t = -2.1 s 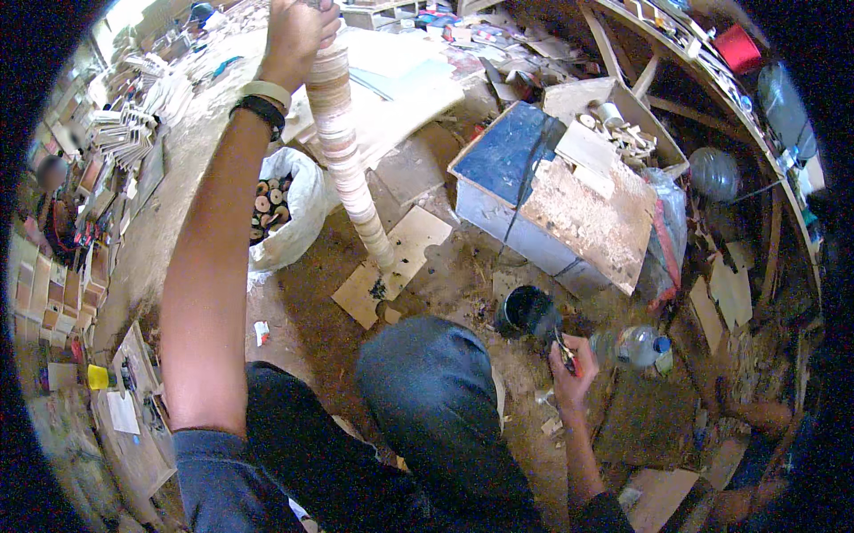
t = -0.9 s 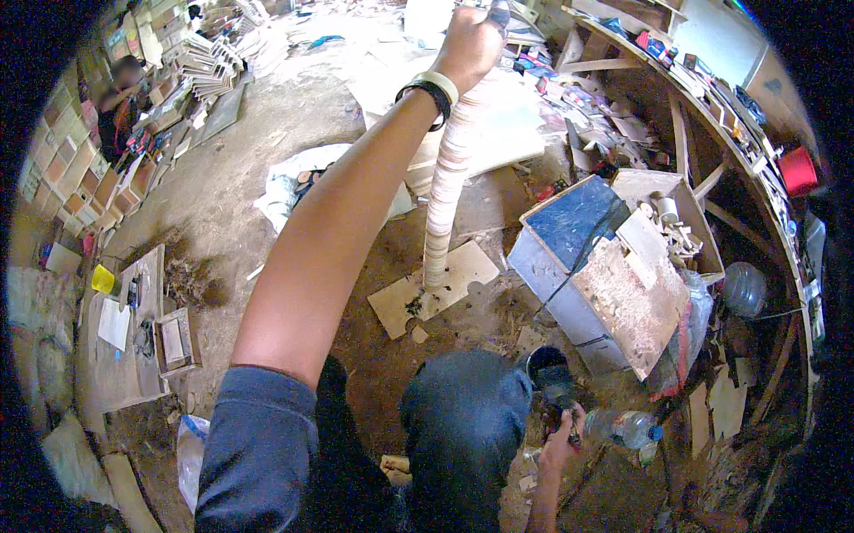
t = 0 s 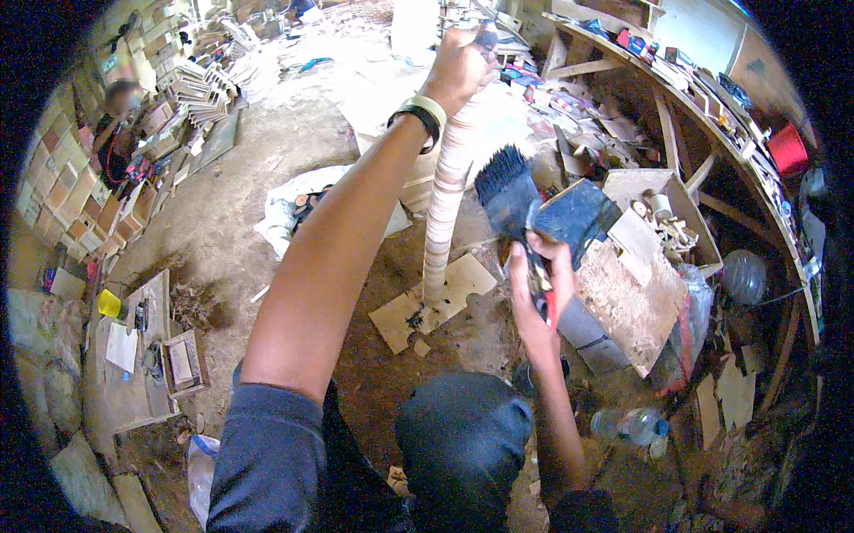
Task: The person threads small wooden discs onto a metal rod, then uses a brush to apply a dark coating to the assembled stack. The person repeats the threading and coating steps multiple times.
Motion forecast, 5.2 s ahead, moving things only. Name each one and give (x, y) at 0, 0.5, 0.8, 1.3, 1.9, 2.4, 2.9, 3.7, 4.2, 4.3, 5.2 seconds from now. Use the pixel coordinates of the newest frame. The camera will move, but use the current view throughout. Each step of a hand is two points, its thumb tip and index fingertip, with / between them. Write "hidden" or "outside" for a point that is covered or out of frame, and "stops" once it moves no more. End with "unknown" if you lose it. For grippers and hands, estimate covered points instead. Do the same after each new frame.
stack of wooden discs on a metal rod: (448, 187) (439, 185) (439, 187) (436, 183) (421, 184) (420, 190) (420, 177) (431, 178) (442, 181) (441, 183) (442, 190)
wide paintbrush with red-tipped handle: (522, 232) (465, 261) (475, 241) (477, 223) (453, 278) (445, 312) (476, 152) (475, 202) (526, 158) (518, 168) (479, 230)
left hand: (501, 50)/(492, 64) (481, 50)/(479, 60) (486, 53)/(480, 62) (476, 49)/(476, 58) (440, 53)/(441, 49) (443, 56)/(433, 57) (449, 44)/(449, 51) (472, 43)/(466, 60) (495, 51)/(492, 69) (504, 51)/(497, 72) (499, 63)/(502, 81)
right hand: (515, 260)/(526, 253) (465, 280)/(469, 276) (474, 261)/(476, 260) (472, 259)/(477, 256) (458, 309)/(457, 301) (447, 324)/(446, 317) (473, 178)/(481, 177) (480, 222)/(485, 214) (518, 196)/(527, 196) (515, 200)/(526, 204) (486, 253)/(489, 248)

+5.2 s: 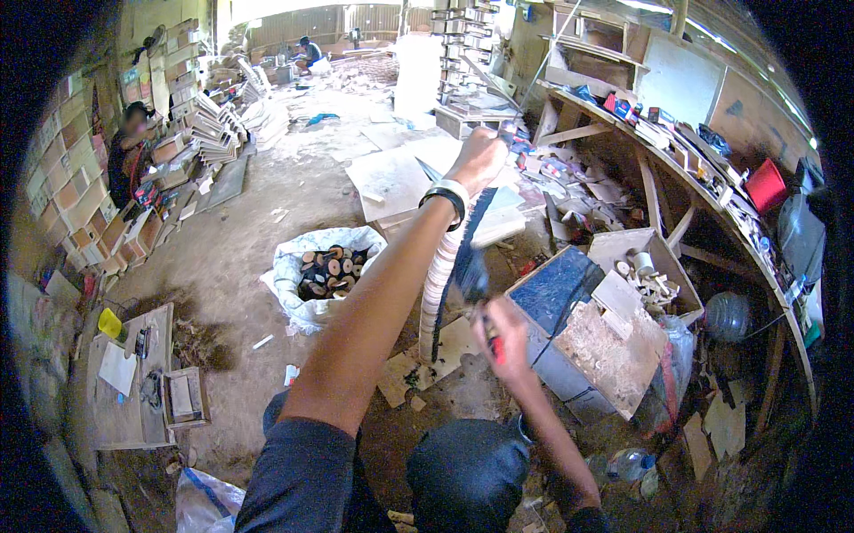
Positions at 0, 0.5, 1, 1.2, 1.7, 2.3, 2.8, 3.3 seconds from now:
stack of wooden discs on a metal rod: (446, 260) (444, 262) (441, 253) (436, 250) (434, 249) (429, 248) (415, 257) (414, 260)
wide paintbrush with red-tipped handle: (478, 296) (480, 282) (456, 304) (475, 270) (443, 327) (443, 350) (430, 386) (464, 365)
left hand: (501, 147)/(502, 163) (500, 136)/(498, 156) (479, 129)/(482, 139) (474, 124)/(477, 138) (470, 122)/(472, 133) (457, 118)/(452, 140) (421, 118)/(423, 126) (415, 105)/(405, 126)
right hand: (483, 316)/(486, 312) (480, 305)/(485, 306) (457, 324)/(459, 324) (471, 300)/(476, 299) (448, 340)/(450, 340) (446, 368)/(451, 362) (441, 379)/(448, 382) (459, 375)/(462, 377)

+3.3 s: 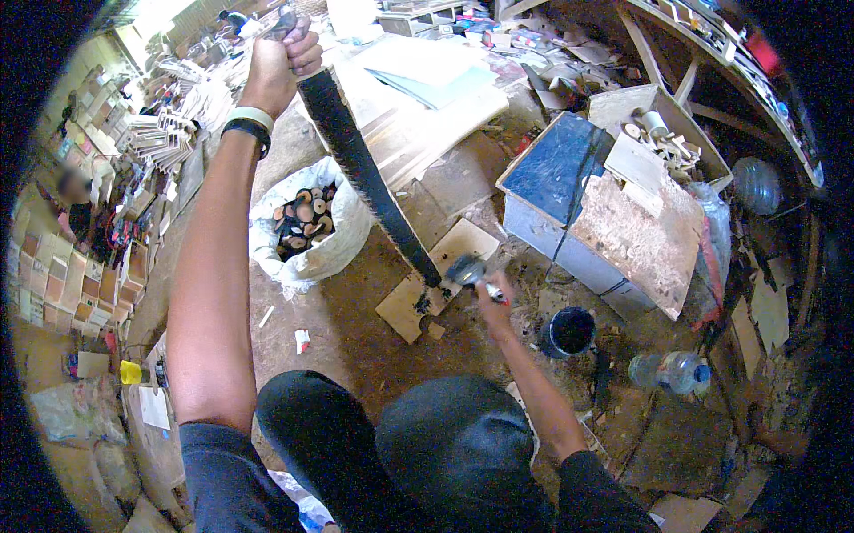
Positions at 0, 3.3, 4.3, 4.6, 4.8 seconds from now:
stack of wooden discs on a metal rod: (364, 180) hidden (391, 190) (396, 181) (389, 187)
wide paintbrush with red-tipped handle: (476, 276) (448, 324) (473, 155) (515, 94) (481, 170)
right hand: (473, 288)/(478, 289) (458, 318)/(464, 318) (484, 142)/(505, 160) (522, 106)/(533, 118) (496, 159)/(514, 161)

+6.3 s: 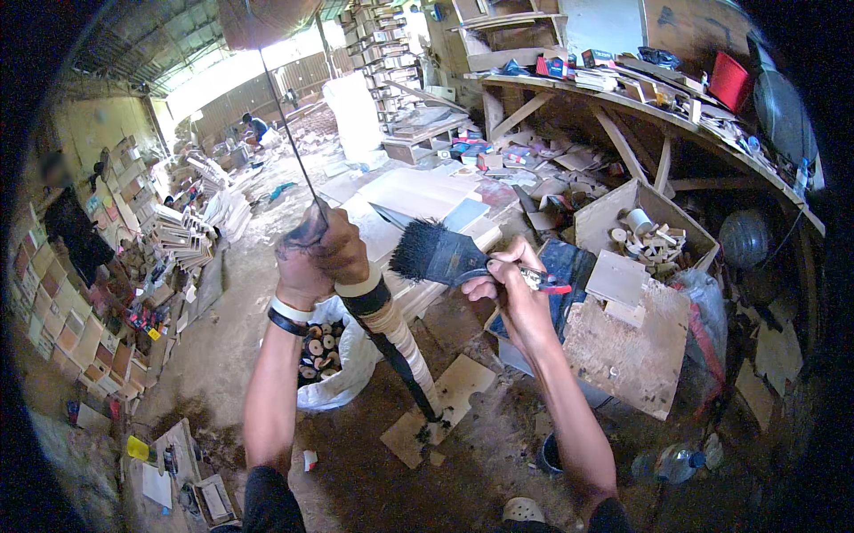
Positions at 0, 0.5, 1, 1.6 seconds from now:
stack of wooden discs on a metal rod: (396, 346) (386, 338) (379, 331) (393, 330)
wide paintbrush with red-tipped handle: (475, 264) (447, 374) (435, 374) (443, 305)
left hand: (307, 206)/(321, 248) (310, 193)/(316, 240) (324, 188)/(330, 225) (351, 173)/(353, 220)
right hand: (492, 270)/(503, 275) (453, 393)/(461, 389) (444, 386)/(446, 381) (451, 354)/(463, 353)

